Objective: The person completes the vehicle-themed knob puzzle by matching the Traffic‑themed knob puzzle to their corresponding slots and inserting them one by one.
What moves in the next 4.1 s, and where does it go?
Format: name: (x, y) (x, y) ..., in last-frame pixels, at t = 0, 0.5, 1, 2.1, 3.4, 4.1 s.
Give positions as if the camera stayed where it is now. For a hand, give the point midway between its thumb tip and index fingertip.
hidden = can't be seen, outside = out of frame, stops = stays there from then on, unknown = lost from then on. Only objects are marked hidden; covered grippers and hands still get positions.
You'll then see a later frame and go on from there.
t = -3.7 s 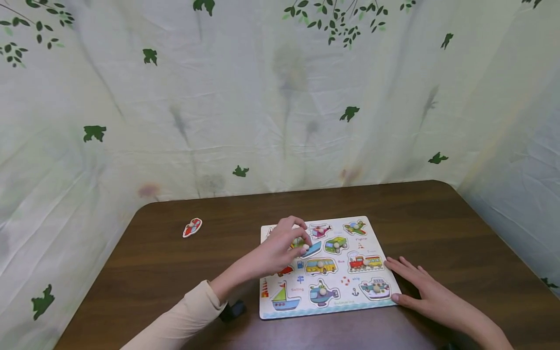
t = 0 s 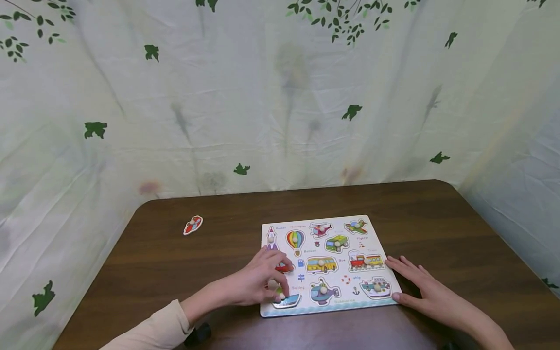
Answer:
red car puzzle piece: (193, 225) (193, 225) (193, 225) (193, 225) (197, 228) (220, 236)
left hand: (276, 298) (277, 299) (277, 300) (179, 227) (189, 226) (210, 235)

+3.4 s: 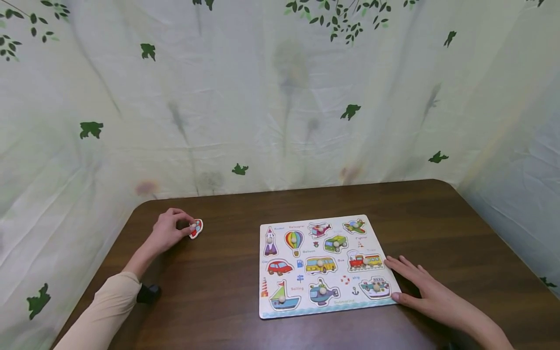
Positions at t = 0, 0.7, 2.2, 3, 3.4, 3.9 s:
red car puzzle piece: (195, 228) (218, 237) (251, 254) (269, 262) (276, 265) (280, 266)
left hand: (187, 226) (208, 236) (241, 255) (259, 263) (267, 265) (271, 267)

